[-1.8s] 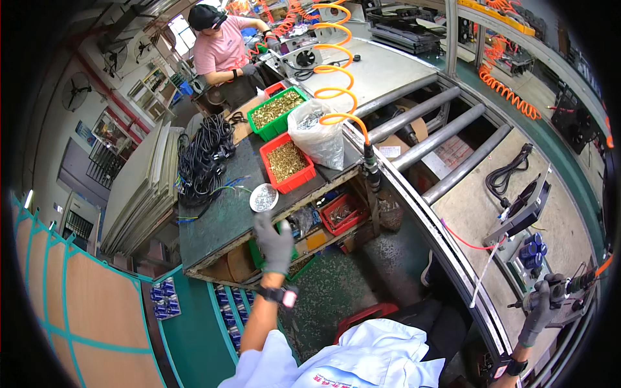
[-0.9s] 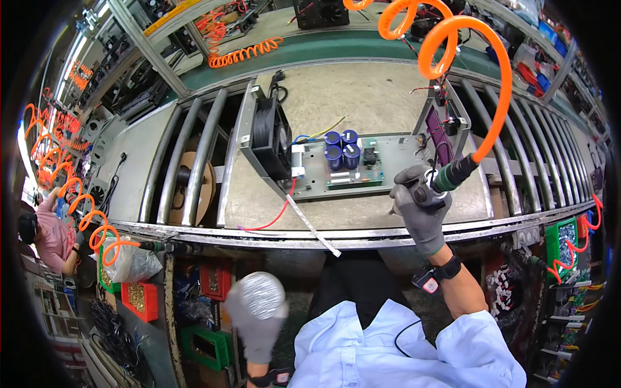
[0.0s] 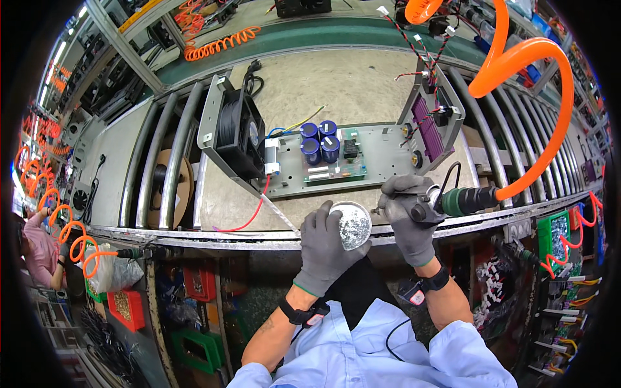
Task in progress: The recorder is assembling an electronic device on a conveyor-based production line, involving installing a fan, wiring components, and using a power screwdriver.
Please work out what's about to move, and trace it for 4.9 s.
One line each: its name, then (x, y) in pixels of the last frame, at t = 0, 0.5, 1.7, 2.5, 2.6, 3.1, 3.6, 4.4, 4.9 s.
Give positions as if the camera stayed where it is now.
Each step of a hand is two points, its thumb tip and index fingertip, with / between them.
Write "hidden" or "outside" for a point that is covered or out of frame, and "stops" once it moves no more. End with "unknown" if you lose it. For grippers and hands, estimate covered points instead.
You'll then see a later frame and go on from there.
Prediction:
pneumatic screwdriver: (429, 205) (428, 189) (421, 120) (396, 116) (411, 128) (381, 175) (373, 146) (388, 176) (380, 158)
right hand: (384, 205)/(395, 185) (376, 190)/(382, 173) (384, 126)/(388, 113) (366, 127)/(366, 116) (366, 139)/(369, 123) (341, 187)/(344, 165) (333, 165)/(335, 142) (347, 186)/(352, 162) (334, 167)/(335, 154)

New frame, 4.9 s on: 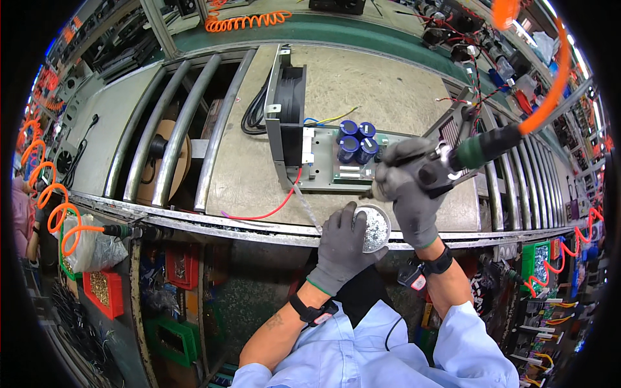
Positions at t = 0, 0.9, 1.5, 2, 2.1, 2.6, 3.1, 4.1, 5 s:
pneumatic screwdriver: (432, 170) (364, 116) (414, 182) (414, 183) (413, 179) (417, 183) (463, 185) (463, 206) (470, 190)
left hand: (380, 246)/(365, 214) (374, 249)/(365, 213) (378, 248)/(367, 213) (380, 247)/(369, 215) (380, 247)/(369, 216) (378, 248)/(368, 215) (376, 234)/(364, 211) (374, 254)/(374, 249) (356, 215)/(356, 208)
right hand: (386, 170)/(390, 158) (332, 131)/(338, 119) (379, 188)/(385, 167) (376, 187)/(383, 168) (377, 186)/(384, 167) (376, 188)/(386, 167) (442, 184)/(450, 155) (479, 191)/(475, 170) (442, 184)/(451, 166)

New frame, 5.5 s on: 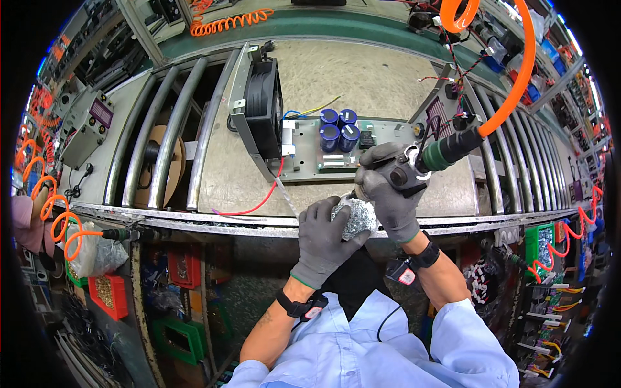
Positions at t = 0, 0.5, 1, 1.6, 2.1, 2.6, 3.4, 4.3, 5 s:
small white dish of screws: (356, 217) (356, 216) (357, 215) (357, 214) (356, 215) (358, 216) (353, 215) (357, 214) (357, 204)
pneumatic screwdriver: (408, 170) (416, 145) (399, 53) (394, 51) (448, 117) (426, 170) (390, 160) (289, 21) outside
left hand: (365, 232)/(348, 210) (366, 232)/(347, 209) (364, 233)/(346, 208) (363, 234)/(345, 207) (362, 231)/(349, 202) (362, 228)/(350, 198) (364, 230)/(351, 204) (373, 242)/(353, 198) (371, 237)/(353, 197)
right hand: (365, 176)/(373, 152) (377, 152)/(382, 138) (388, 71)/(392, 62) (379, 65)/(383, 62) (397, 121)/(402, 106) (376, 174)/(389, 148) (357, 171)/(366, 142) (312, 70)/(315, 64) outside

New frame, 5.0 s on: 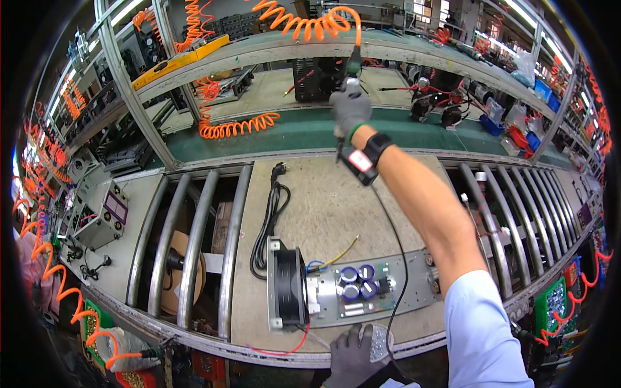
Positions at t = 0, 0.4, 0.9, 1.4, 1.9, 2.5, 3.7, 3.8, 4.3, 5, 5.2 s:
small white dish of screws: (375, 342) (378, 345) (368, 359) outside outside outside stops
pneumatic screwdriver: (350, 89) (367, 74) (368, 81) stops
yellow wire: (340, 255) (340, 255) (340, 255) (331, 261) (322, 267) (320, 264) (346, 298) (347, 304) (350, 300) (333, 266) (345, 279)
thin black wire: hidden hidden hidden hidden hidden hidden (327, 276) (327, 276) (339, 294) (335, 309) (345, 306)
left hand: (387, 354)/(371, 327) (391, 358)/(373, 329) (380, 370)/(362, 343) outside outside (363, 330)/(357, 317) (346, 315)/(337, 307) (346, 315)/(337, 307) (339, 304)/(347, 305) (338, 324)/(333, 325) (355, 320)/(353, 320)
right hand: (334, 95)/(339, 95) (356, 78)/(362, 80) (325, 237)/(329, 235) (338, 246)/(342, 241) (333, 253)/(334, 245) (335, 254)/(330, 250) (361, 298)/(368, 299) (361, 308)/(369, 309) (367, 302)/(370, 294) (339, 243)/(343, 236) (349, 239)/(353, 230)

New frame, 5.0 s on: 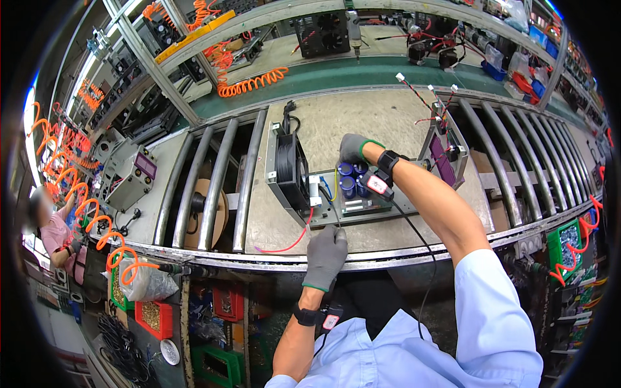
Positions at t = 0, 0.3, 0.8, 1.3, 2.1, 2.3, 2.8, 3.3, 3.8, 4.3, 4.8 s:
thin black wire: (334, 210) (343, 206) (346, 208) (351, 219) (348, 209) stops
white sleeved cable: (342, 272) (342, 272) (342, 272) (342, 272) (342, 272) (342, 272) (342, 272) (342, 272) (337, 263) (333, 254) (328, 246)
red wire: (292, 245) (292, 245) (292, 245) (292, 245) (292, 245) (292, 245) (292, 245) (292, 245) (292, 245) (292, 245) (303, 235)
left hand: (340, 230)/(337, 234) (356, 225)/(355, 229) (354, 223)/(356, 225) (344, 215)/(344, 205) (347, 218)/(347, 200) (345, 219)/(347, 203) (345, 219)/(345, 205) (346, 221)/(343, 205) (346, 222)/(344, 210) (346, 231)/(343, 209) (309, 244)/(305, 240)
right hand: (342, 164)/(347, 159) (345, 149)/(350, 144) (354, 237)/(367, 244) (360, 239)/(367, 245) (374, 204)/(369, 199) (381, 205)/(375, 201) (380, 209)/(373, 204) (371, 194)/(365, 188) (342, 167)/(342, 163) (341, 150)/(343, 145) (328, 255)/(336, 249)

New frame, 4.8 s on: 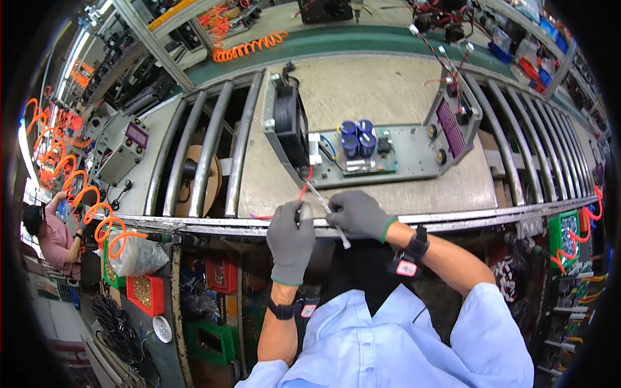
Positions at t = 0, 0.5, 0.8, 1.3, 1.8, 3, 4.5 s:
white sleeved cable: (327, 210) (350, 201) (356, 165) (355, 145) (360, 144) (337, 160) (337, 160)
red wire: (301, 197) (291, 208) (291, 208) (291, 208) (291, 208) (356, 195) (350, 138)
left hand: (307, 207)/(302, 203) (344, 181)/(349, 191) (344, 163)/(345, 169) (340, 161)/(325, 141) (341, 165)/(331, 142) (359, 189)/(359, 201) (322, 175)/(321, 143)
right hand: (326, 220)/(335, 215) (366, 243)/(377, 247) (376, 201)/(384, 208) (378, 160)/(378, 166) (377, 161)/(381, 167) (370, 238)/(376, 243) (427, 242)/(431, 236)

